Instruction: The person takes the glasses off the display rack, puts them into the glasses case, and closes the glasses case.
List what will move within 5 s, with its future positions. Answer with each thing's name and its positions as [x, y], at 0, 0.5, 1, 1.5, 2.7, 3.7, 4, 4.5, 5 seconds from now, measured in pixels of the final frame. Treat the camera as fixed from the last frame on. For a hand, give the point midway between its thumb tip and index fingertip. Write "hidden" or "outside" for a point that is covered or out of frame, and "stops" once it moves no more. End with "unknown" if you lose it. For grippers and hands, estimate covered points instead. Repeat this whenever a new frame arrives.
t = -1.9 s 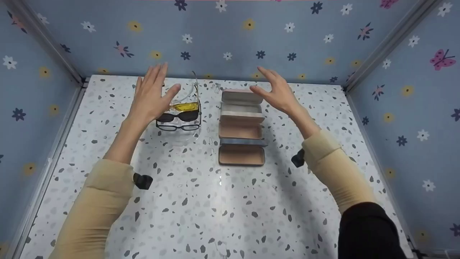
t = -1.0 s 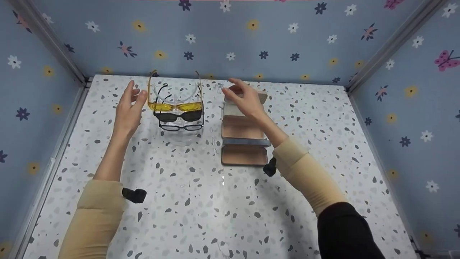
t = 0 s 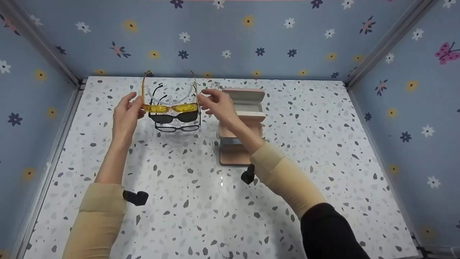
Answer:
yellow-tinted glasses: [170, 109] [171, 109] [169, 108] [171, 107] [216, 117] [238, 131] [240, 134] [243, 137] [242, 139]
left hand: [133, 91] [134, 91] [131, 91] [133, 89] [182, 100] [207, 116] [209, 119] [213, 122] [214, 124]
right hand: [195, 91] [192, 92] [191, 91] [194, 87] [239, 97] [258, 115] [258, 120] [261, 125] [261, 127]

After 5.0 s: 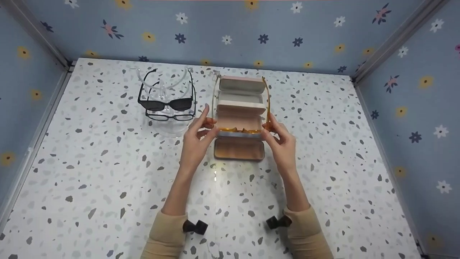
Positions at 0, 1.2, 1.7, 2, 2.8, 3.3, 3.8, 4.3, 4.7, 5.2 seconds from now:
left hand: [209, 113] [212, 118] [214, 122] [213, 123] [216, 128] stops

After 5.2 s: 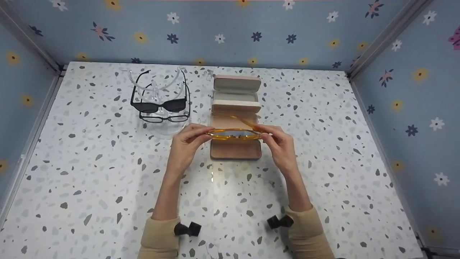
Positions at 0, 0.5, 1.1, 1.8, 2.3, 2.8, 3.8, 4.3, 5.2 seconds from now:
yellow-tinted glasses: [236, 137] [237, 138] [237, 146] [238, 150] stops
left hand: [207, 129] [207, 130] [210, 138] [212, 142] [211, 141] [211, 142] [207, 139] [204, 129] [215, 135]
right hand: [254, 126] [253, 128] [253, 137] [254, 142] [252, 142] [250, 143] [254, 139] [256, 130] [252, 131]

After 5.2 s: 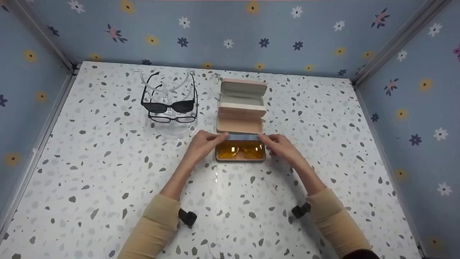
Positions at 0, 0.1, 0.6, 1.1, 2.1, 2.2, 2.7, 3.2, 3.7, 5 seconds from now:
left hand: [220, 136] [220, 137] [218, 135] [217, 137] [217, 145] [216, 146] [216, 145] [205, 139] [178, 130] [133, 91]
right hand: [256, 134] [256, 135] [255, 137] [256, 139] [253, 148] [253, 149] [254, 149] [255, 134] [236, 118] [189, 93]

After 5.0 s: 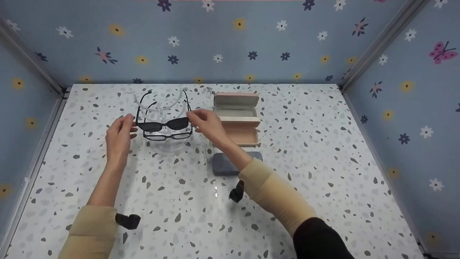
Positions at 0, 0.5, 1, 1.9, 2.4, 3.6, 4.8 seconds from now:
black sunglasses: [164, 124] [164, 125] [172, 133] [187, 148] [207, 151] [235, 145] [237, 146]

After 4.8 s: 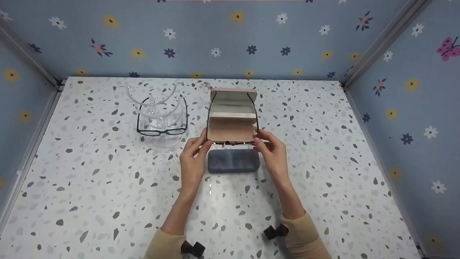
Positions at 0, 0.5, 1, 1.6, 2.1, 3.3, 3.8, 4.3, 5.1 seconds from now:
left hand: [204, 132] [204, 134] [205, 135] [207, 137] [209, 137] [214, 141] [212, 141] [212, 140] [209, 139]

